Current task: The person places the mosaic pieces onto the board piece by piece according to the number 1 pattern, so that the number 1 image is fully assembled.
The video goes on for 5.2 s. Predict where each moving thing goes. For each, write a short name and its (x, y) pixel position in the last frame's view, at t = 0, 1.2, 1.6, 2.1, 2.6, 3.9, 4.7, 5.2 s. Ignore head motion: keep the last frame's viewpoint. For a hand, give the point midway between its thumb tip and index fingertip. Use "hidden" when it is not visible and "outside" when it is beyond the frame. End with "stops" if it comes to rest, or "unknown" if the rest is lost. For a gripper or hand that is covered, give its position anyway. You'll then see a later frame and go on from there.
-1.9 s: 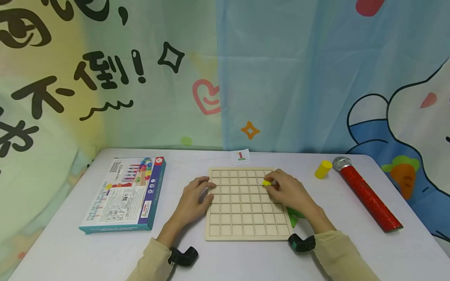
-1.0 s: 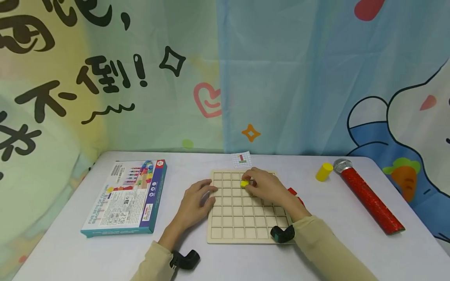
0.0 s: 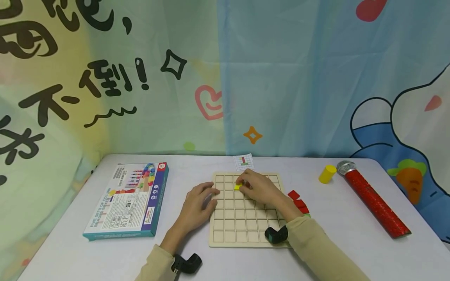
red square tile: (299, 204) (299, 204) (299, 204) (299, 204) (299, 204) (289, 192) (276, 188) (270, 186)
right hand: (243, 185) (274, 183) (285, 186) (298, 191) (304, 201) (293, 193) (281, 189) (274, 186)

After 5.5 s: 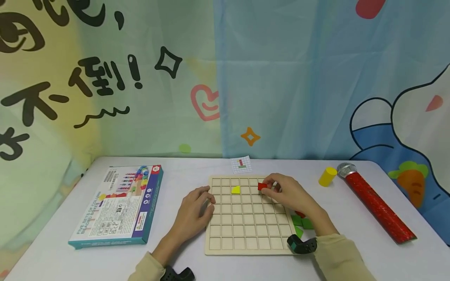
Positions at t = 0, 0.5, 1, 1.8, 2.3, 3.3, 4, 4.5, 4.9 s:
red square tile: (262, 187) (255, 187) (248, 189) stops
right hand: (267, 187) (259, 187) (252, 187) (252, 187) (265, 187) (293, 194) (297, 200) (297, 196) (291, 195)

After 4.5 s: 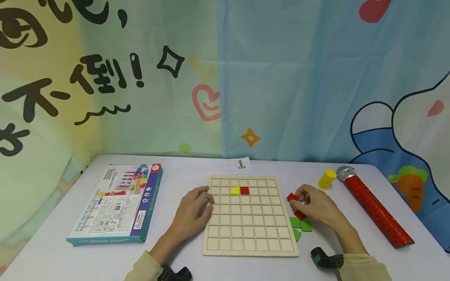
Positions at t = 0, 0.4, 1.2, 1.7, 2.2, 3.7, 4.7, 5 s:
red square tile: (292, 198) (286, 197) (272, 196) (261, 197) (252, 199) (245, 199) stops
right hand: (296, 198) (290, 197) (277, 197) (265, 197) (257, 198) (252, 198) (283, 199) (290, 198)

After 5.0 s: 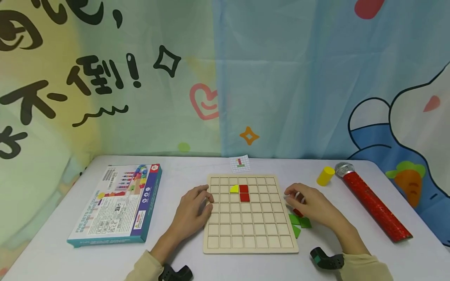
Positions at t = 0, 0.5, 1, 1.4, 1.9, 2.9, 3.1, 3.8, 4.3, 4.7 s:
red square tile: (298, 212) (298, 212) (300, 211) (299, 210) (302, 210) (287, 207) (283, 206) (270, 205) (262, 206) (258, 206)
right hand: (289, 196) (301, 204) (303, 208) (303, 206) (305, 207) (290, 202) (287, 202) (275, 202) (267, 201) (263, 202)

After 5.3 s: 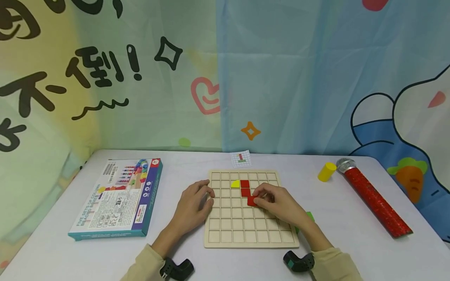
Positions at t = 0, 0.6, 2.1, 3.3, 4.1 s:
right hand: (258, 197) (256, 199) (260, 198) (310, 211) (312, 215)

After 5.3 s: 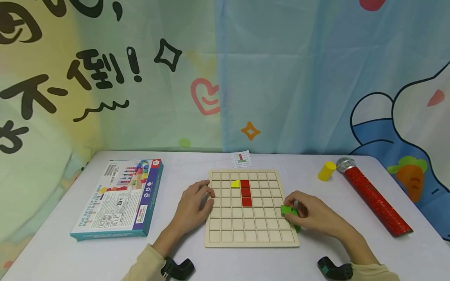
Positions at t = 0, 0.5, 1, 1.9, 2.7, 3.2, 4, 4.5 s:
green square tile: (286, 210) (278, 207) (264, 205) (243, 207) (237, 211) stops
right hand: (289, 210) (281, 207) (268, 205) (248, 207) (243, 210) (243, 211) (255, 206) (279, 202)

